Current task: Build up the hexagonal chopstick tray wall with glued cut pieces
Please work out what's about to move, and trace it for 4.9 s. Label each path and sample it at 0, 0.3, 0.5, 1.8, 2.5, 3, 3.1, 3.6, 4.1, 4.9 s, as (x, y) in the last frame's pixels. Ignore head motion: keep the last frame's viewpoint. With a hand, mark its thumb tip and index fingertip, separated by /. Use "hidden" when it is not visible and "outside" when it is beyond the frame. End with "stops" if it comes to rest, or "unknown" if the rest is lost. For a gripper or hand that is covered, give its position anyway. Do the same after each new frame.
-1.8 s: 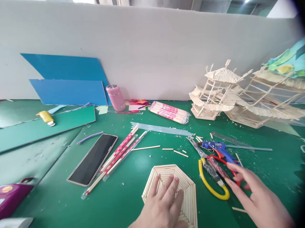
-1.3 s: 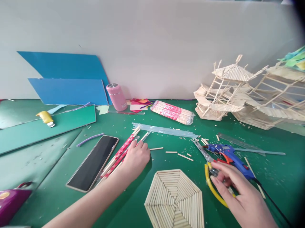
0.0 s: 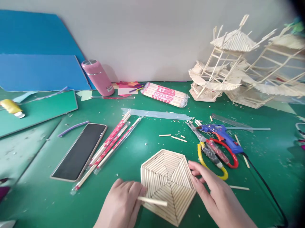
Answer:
polygonal chopstick tray: (169, 184) (168, 185) (166, 183) (166, 183) (166, 183) (166, 183) (166, 183) (165, 183) (158, 184) (158, 184)
cut wooden chopstick piece: (151, 201) (153, 188) (156, 177) (158, 144) (155, 141) (155, 155) (155, 150) (172, 153) (169, 153) (162, 156)
right hand: (196, 180)/(190, 165) (186, 166)/(179, 156) (190, 162)/(182, 155) (235, 136)/(235, 135) (226, 139)/(232, 133) (162, 155)/(156, 154) (167, 149)/(162, 149) (182, 158)/(178, 158) (180, 156)/(177, 155) (173, 158)/(169, 157)

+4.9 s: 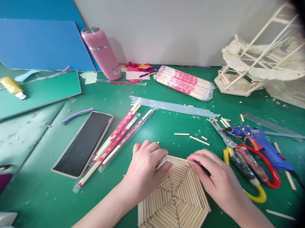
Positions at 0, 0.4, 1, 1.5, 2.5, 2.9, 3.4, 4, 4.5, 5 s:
cut wooden chopstick piece: (178, 158) (177, 158) (176, 158) (177, 158) (178, 159) (179, 158) (178, 158) (179, 158) (187, 160) (190, 162)
left hand: (169, 162)/(170, 158) (168, 159)/(169, 159) (164, 157)/(169, 159) (164, 157)/(169, 160) (164, 156)/(169, 159) (164, 157)/(169, 159) (164, 156)/(169, 157) (165, 157)/(169, 158) (185, 159)/(184, 163) (185, 159)/(187, 167)
right hand: (193, 164)/(187, 162) (193, 165)/(187, 162) (193, 166)/(188, 162) (193, 165)/(187, 162) (198, 166)/(188, 162) (201, 166)/(189, 160) (201, 167)/(189, 163) (200, 166)/(190, 164) (200, 165)/(189, 163) (202, 166)/(193, 164)

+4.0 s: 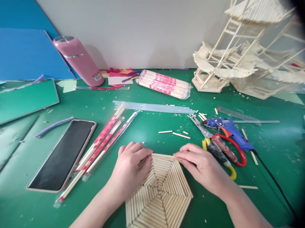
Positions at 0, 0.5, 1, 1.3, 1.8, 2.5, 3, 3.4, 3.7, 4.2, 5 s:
cut wooden chopstick piece: (163, 155) (171, 156) (173, 157) (173, 157) (169, 157) (162, 156) (174, 158) (176, 158) (176, 157) stops
left hand: (150, 156)/(154, 157) (168, 155)/(168, 159) (169, 155)/(171, 163) (169, 156)/(171, 164) (162, 158)/(165, 159) (148, 158)/(152, 158) (175, 157)/(171, 162) (173, 156)/(171, 165) (173, 157)/(172, 166) (173, 157)/(172, 166) (175, 154)/(175, 163)

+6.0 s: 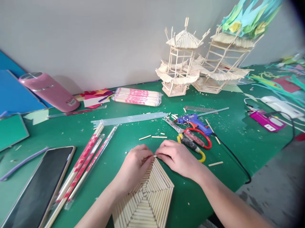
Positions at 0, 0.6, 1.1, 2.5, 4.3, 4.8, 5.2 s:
cut wooden chopstick piece: (155, 156) (153, 139) (139, 130) (153, 140) (153, 146) (149, 146) (147, 146)
scissors with red and yellow handles: (187, 137) (187, 137) (192, 143) (175, 160) (176, 165) (171, 167) (169, 168)
left hand: (153, 156)/(156, 164) (148, 148)/(149, 150) (139, 138)/(140, 144) (144, 149)/(146, 156) (146, 152)/(144, 162) (141, 152)/(142, 160) (138, 152)/(139, 160)
right hand: (158, 155)/(154, 157) (199, 148)/(195, 137) (195, 153)/(192, 146) (170, 176)/(170, 149) (173, 177)/(169, 154) (164, 182)/(163, 159) (160, 183)/(161, 164)

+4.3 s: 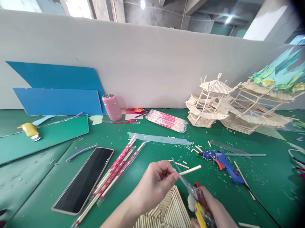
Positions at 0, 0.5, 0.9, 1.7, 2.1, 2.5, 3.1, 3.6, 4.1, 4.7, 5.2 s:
cut wooden chopstick piece: (186, 172) (183, 170) (182, 170) (182, 163) (181, 162) (181, 165) (182, 166) (183, 164) (184, 163) (181, 161) (179, 160)
scissors with red and yellow handles: (198, 203) (197, 201) (195, 201) (194, 196) (193, 196) (193, 199) (194, 199) (195, 198) (195, 197) (192, 196) (191, 194)
left hand: (181, 175)/(176, 184) (177, 173)/(176, 181) (175, 173)/(173, 180) (175, 167)/(175, 174) (174, 167)/(174, 175) (176, 169)/(173, 178) (177, 170)/(175, 178) (178, 170)/(176, 179) (177, 168)/(178, 178) (172, 167)/(173, 178) (170, 165)/(172, 175)
right hand: (194, 216)/(191, 186) (190, 214)/(188, 189) (185, 214)/(186, 193) (187, 209)/(188, 198) (185, 208)/(187, 202) (186, 208)/(187, 195) (188, 210)/(186, 192) (188, 209)/(187, 197) (187, 211)/(184, 191) (185, 213)/(185, 199) (185, 211)/(185, 201)

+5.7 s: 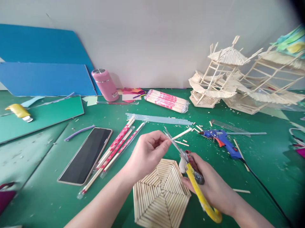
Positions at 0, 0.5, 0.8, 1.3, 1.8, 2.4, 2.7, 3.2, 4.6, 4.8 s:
cut wooden chopstick piece: (178, 136) (181, 139) (181, 140) (182, 139) (165, 123) (180, 149) (177, 152) (175, 152) (169, 140) (168, 143)
scissors with red and yellow handles: (190, 166) (191, 168) (192, 169) (192, 169) (201, 168) (200, 148) (201, 146) stops
left hand: (172, 141)/(171, 149) (175, 144)/(174, 152) (176, 142)/(174, 149) (175, 143)/(176, 150) (162, 131)/(162, 139) (175, 150)/(176, 157) (172, 152)/(171, 161) (167, 155)/(168, 162) (169, 142)/(171, 147) (169, 143)/(171, 150)
right hand: (182, 178)/(184, 167) (183, 179)/(184, 165) (184, 179)/(185, 168) (184, 179)/(185, 167) (193, 176)/(193, 159) (201, 155)/(198, 141) (182, 155)/(176, 152) (180, 153)/(175, 155) (179, 144)/(174, 145) (178, 148)/(173, 148)

